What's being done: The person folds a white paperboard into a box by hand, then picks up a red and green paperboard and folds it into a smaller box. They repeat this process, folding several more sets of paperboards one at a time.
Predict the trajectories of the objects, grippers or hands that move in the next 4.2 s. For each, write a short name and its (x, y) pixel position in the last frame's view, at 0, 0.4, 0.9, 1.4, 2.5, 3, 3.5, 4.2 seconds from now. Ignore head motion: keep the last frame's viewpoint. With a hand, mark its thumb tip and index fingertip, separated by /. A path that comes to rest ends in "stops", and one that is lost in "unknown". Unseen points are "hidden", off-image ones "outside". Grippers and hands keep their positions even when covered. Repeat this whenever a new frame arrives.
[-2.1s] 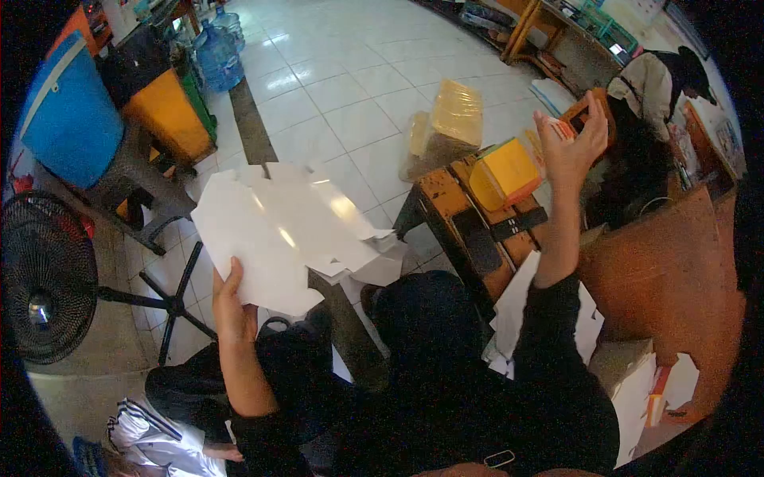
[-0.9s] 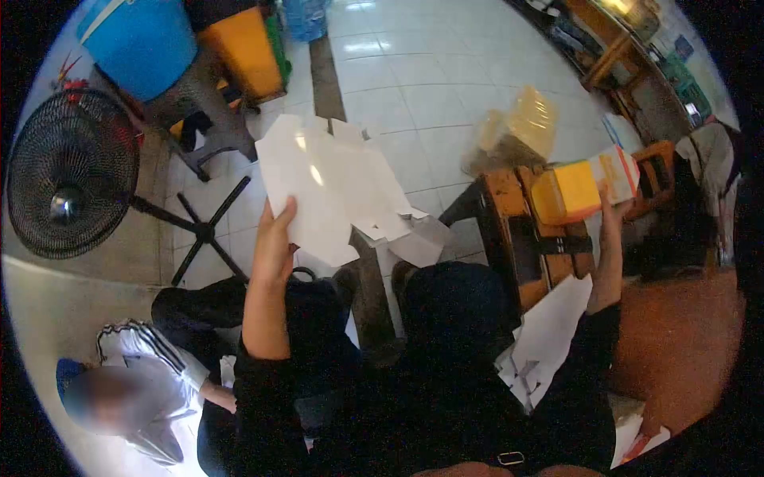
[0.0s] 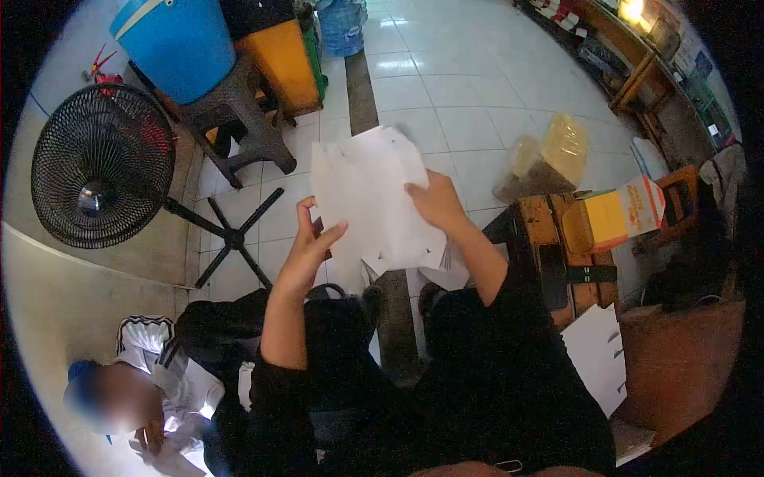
stack of flat white paperboards: (376, 200) (354, 197) (396, 211) (616, 335) (593, 322) stops
red and green paperboard box: hidden hidden hidden hidden (561, 376) (684, 274) (437, 181) (345, 172)
left hand: (343, 221)/(318, 201) (329, 224)/(323, 211) (308, 226)/(312, 220) (444, 385)/(484, 342) (424, 325)/(439, 291) (400, 253)/(375, 186) (349, 186)/(327, 151) (338, 171)/(339, 161)
right hand: (408, 187)/(411, 176) (408, 181)/(413, 165) (475, 198)/(489, 169) (684, 306)/(685, 279) (581, 360)/(586, 342) (712, 293)/(715, 252) (480, 96)/(462, 74) (410, 188)/(409, 153)

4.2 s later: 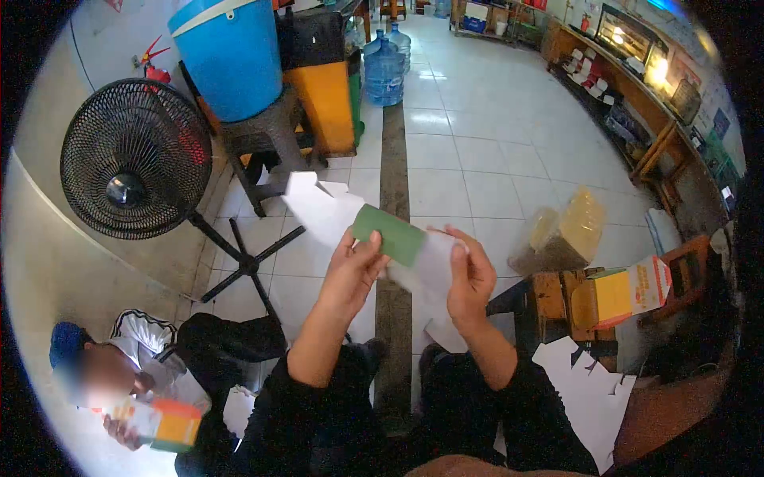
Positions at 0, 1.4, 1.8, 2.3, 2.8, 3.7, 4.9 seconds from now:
red and green paperboard box: (380, 236) (378, 224) (382, 236) (372, 227) (378, 226) (400, 284) (406, 231)
left hand: (374, 234)/(374, 223) (401, 248)/(397, 232) (392, 243)/(391, 229) (399, 248)/(392, 232) (408, 256)/(402, 238) (391, 254)/(401, 235) (360, 226)/(349, 220)
right hand: (438, 261)/(443, 229) (418, 267)/(425, 240) (415, 272)/(420, 239) (404, 278)/(404, 247) (411, 269)/(420, 231) (424, 267)/(420, 254) (463, 229)/(459, 232)

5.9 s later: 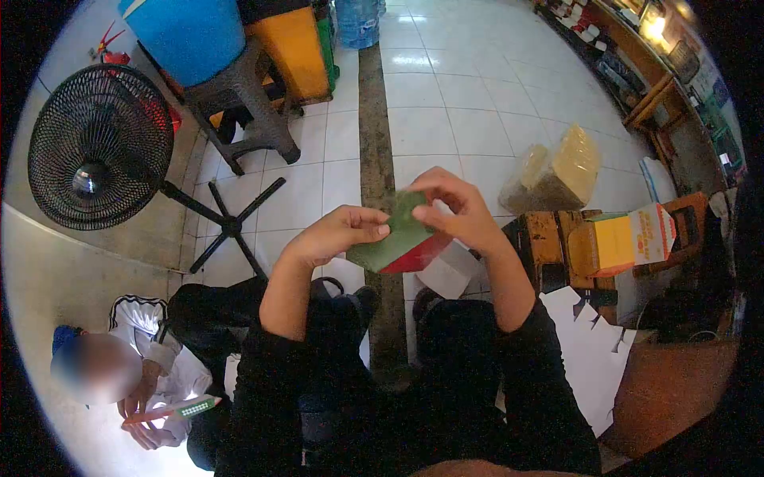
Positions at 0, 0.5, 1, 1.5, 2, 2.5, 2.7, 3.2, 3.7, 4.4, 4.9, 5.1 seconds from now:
red and green paperboard box: (400, 238) (396, 248) (366, 217) (368, 181) (365, 203) (367, 183) (385, 224) (440, 248) (437, 267) stops
red and green paperboard box: hidden hidden hidden hidden hidden hidden hidden hidden hidden (554, 376) (599, 354) (490, 289)
left hand: (389, 229)/(395, 230) (389, 233)/(392, 232) (361, 186)/(368, 184) (336, 173)/(337, 163) (355, 182)/(360, 175) (370, 184)/(383, 185) (335, 173)/(356, 188) (360, 183)/(360, 182) (356, 189)/(356, 186) (376, 205)/(376, 203) (404, 232)/(401, 191) (411, 232)/(396, 178)
right hand: (417, 215)/(415, 196) (401, 217)/(400, 206) (384, 233)/(388, 211) (402, 206)/(410, 191) (390, 231)/(386, 224) (387, 220)/(407, 207) (406, 196)/(419, 174) (422, 276)/(421, 263) (423, 260)/(429, 244) (542, 316)/(570, 301) (624, 304)/(610, 266) (581, 226)/(536, 174)

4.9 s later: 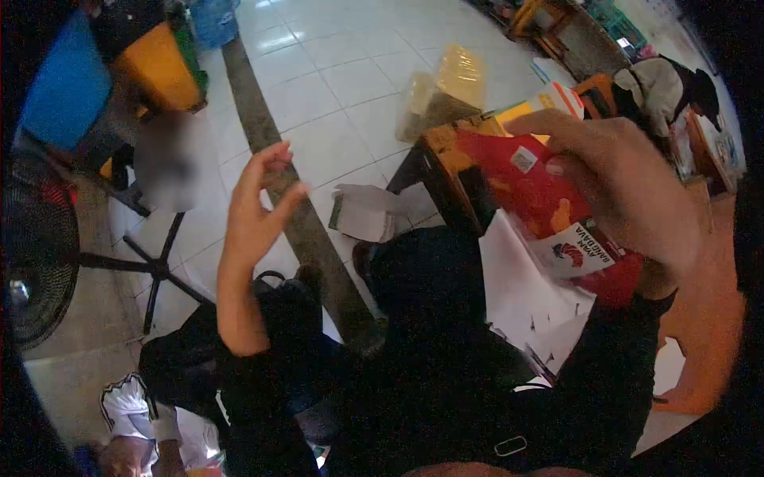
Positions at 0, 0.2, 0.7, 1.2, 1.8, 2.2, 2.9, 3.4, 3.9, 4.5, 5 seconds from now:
red and green paperboard box: (552, 215) (398, 173) (218, 161) (228, 166) (215, 143) (219, 152) (221, 159) (235, 152) (288, 181) (272, 223) (284, 229)
left hand: (306, 184)/(289, 147) (310, 178)/(276, 131) (223, 165)/(241, 157) (228, 148)/(244, 141) (267, 145)/(262, 128) (249, 147)/(252, 133) (262, 151)/(265, 139) (279, 148)/(282, 136) (269, 174)/(275, 166) (255, 189)/(252, 181) (282, 193)/(275, 171)
right hand: (553, 158)/(521, 128) (466, 78)/(395, 43) (258, 231)/(231, 201) (280, 169)/(262, 137) (285, 160)/(270, 136) (280, 172)/(263, 156) (279, 165)/(266, 147) (286, 167)/(283, 130) (306, 140)/(303, 131) (272, 187)/(268, 172) (286, 197)/(279, 186)

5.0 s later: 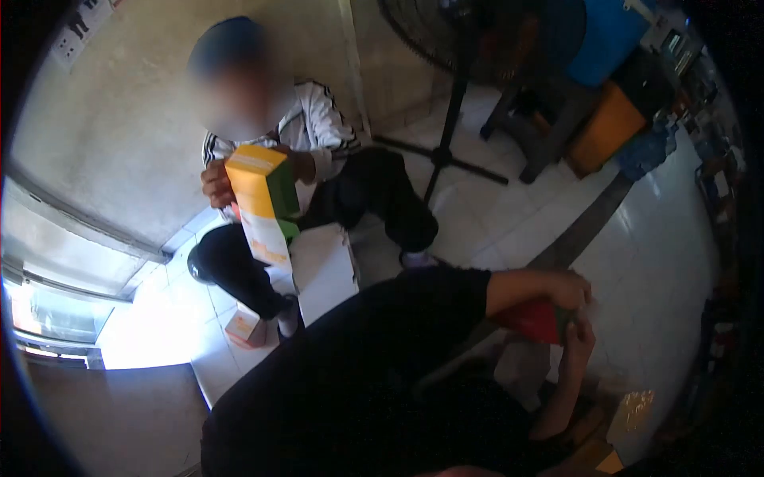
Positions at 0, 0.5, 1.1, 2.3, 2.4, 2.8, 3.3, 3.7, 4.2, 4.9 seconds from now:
red and green paperboard box: (543, 320) (552, 321) (539, 327) (572, 367) (583, 361) (589, 359) (566, 355) (576, 341) (571, 346) (600, 303)
left hand: (576, 318)/(586, 305) (580, 312)/(594, 299) (587, 311)/(595, 293) (586, 345)/(579, 344) (590, 337)/(585, 337) (586, 330)/(582, 328) (583, 336)/(581, 330) (580, 333)/(579, 332) (583, 337)/(584, 334) (598, 283)/(599, 280)
right hand: (573, 322)/(576, 310) (582, 319)/(584, 314) (554, 337)/(576, 315) (610, 340)/(608, 330) (624, 345)/(624, 333) (625, 351)/(626, 338) (593, 347)/(599, 338) (604, 337)/(610, 336) (594, 338)/(595, 334) (588, 334)/(603, 332)

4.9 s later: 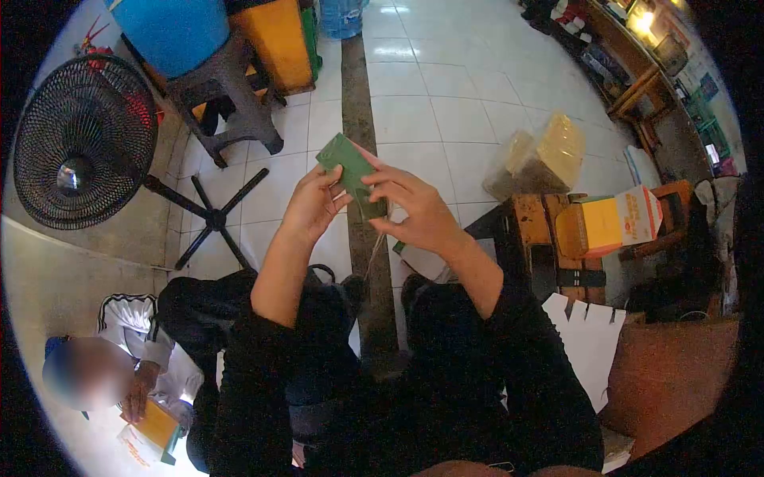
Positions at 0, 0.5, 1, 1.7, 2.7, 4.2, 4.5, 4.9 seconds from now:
red and green paperboard box: (356, 179) (361, 161) (358, 165) (365, 162) (407, 253) (441, 256) (441, 256) hidden
red and green paperboard box: hidden hidden hidden hidden hidden (575, 363) (638, 364) (466, 264)
left hand: (337, 168)/(344, 160) (352, 154)/(358, 145) (357, 170)/(364, 165) (363, 165)/(383, 167) (373, 216)/(364, 205) (398, 253)/(396, 233) (398, 257)/(398, 231) (435, 259)/(434, 195)
right hand: (374, 214)/(380, 196) (393, 180)/(397, 171) (384, 198)/(377, 187) (382, 193)/(384, 184) (389, 277)/(392, 258) (529, 373)/(543, 359) (662, 335)/(669, 331) (544, 258)/(522, 223)

